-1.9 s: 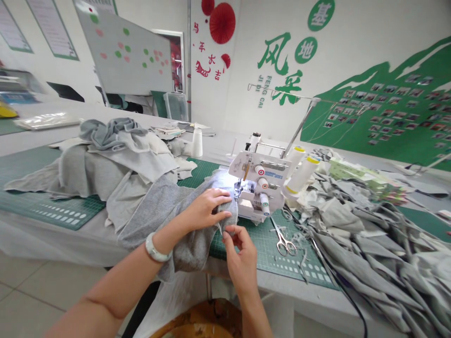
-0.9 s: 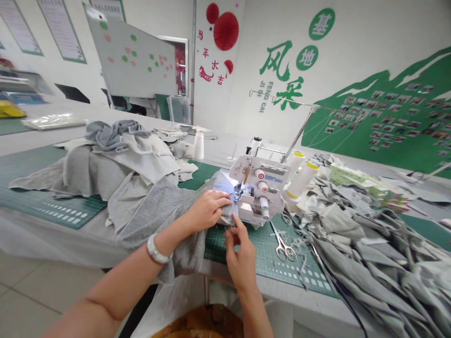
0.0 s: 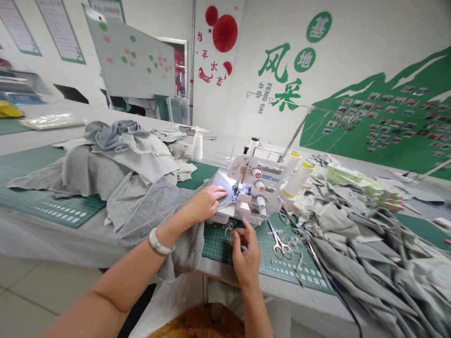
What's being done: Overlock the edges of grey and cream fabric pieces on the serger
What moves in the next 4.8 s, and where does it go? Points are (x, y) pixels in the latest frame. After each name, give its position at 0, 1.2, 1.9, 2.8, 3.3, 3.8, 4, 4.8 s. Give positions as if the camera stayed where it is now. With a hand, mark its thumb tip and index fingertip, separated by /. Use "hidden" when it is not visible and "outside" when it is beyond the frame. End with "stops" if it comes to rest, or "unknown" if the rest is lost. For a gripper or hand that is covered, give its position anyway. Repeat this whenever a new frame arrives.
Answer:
heather grey fabric piece: (169, 218) (170, 215) (174, 221) (188, 229) (188, 230) (184, 228) (185, 228) (173, 228)
left hand: (215, 201)/(229, 195) (214, 191)/(221, 192) (216, 202)/(216, 204) (242, 157)/(241, 164) unknown
right hand: (238, 233)/(242, 219) (236, 233)/(241, 219) (235, 234)/(239, 221) (225, 236)/(223, 214) (224, 237)/(222, 214) (223, 237)/(220, 215) (222, 236)/(219, 216) (282, 249)/(279, 247)

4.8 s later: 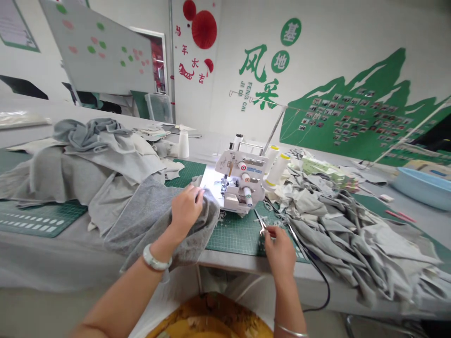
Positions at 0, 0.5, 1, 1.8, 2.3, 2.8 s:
metal scissors: (264, 230) (268, 233) (266, 232) (265, 225) (264, 226) (231, 230)
left hand: (202, 191)/(203, 192) (199, 202)/(201, 202) (196, 214)/(198, 213) (199, 221)/(203, 221) stops
right hand: (267, 231)/(265, 230) (275, 240)/(274, 242) (269, 241)/(270, 235) (255, 223)/(258, 225) (248, 223)/(252, 225) (222, 236)/(225, 239)

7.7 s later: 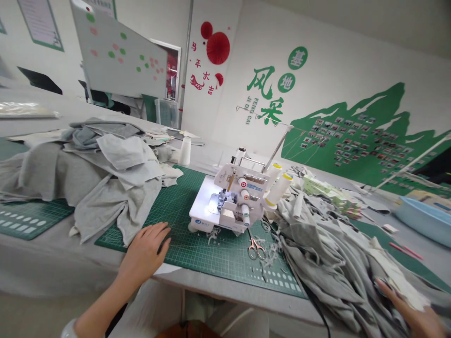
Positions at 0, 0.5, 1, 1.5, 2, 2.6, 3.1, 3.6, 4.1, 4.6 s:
grey fabric panel with white edging: hidden hidden hidden (336, 233) (333, 205) (427, 228) outside (213, 298) (176, 328) (175, 279)
bunch of grey and cream fabric pieces: hidden (332, 249) (324, 235) (325, 253) stops
left hand: (169, 239)/(172, 230) (169, 239)/(172, 230) (168, 238)/(171, 230) (168, 239)/(171, 230) (167, 240)/(170, 231) (177, 255)/(183, 239) (199, 281)/(216, 261) (158, 255)/(160, 264) (159, 305)/(177, 309) (194, 221)/(185, 234)

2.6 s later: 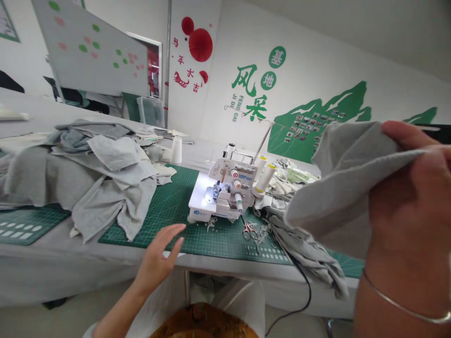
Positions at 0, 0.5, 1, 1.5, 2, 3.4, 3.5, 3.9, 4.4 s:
grey fabric panel with white edging: (349, 183) (243, 296) (217, 264) (190, 287) (183, 257) (173, 234) stops
left hand: (182, 240)/(185, 227) (204, 255)/(216, 240) (168, 236)/(169, 245) (176, 268)/(191, 270) (195, 209)/(187, 222) (210, 202)/(212, 201) (213, 208)/(216, 204) (212, 206)/(216, 201) (213, 202)/(216, 196)

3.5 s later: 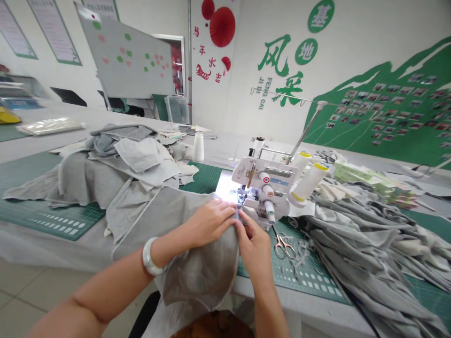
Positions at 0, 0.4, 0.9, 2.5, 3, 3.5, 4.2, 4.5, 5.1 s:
grey fabric panel with white edging: (190, 252) (189, 252) (191, 254) (197, 257) (196, 258) (190, 259) stops
left hand: (237, 222)/(240, 216) (236, 219)/(241, 212) (237, 214)/(240, 205) (253, 159)/(251, 163) unknown
right hand: (237, 220)/(237, 210) (237, 222)/(236, 211) (239, 222)/(237, 212) (234, 225)/(236, 210) (233, 226)/(236, 210) (232, 240)/(235, 221) (229, 248)/(221, 237) stops

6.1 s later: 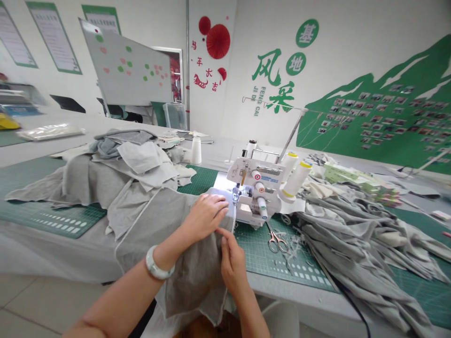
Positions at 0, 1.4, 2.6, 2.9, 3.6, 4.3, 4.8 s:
grey fabric panel with white edging: (187, 253) (188, 253) (185, 252) (185, 250) (186, 248) (189, 243) (186, 236)
right hand: (224, 240)/(215, 231) (223, 242)/(213, 234) (218, 234)/(209, 230) (218, 232)/(210, 228) (219, 231)/(209, 229) (230, 232)/(230, 219) (228, 231)/(223, 223)

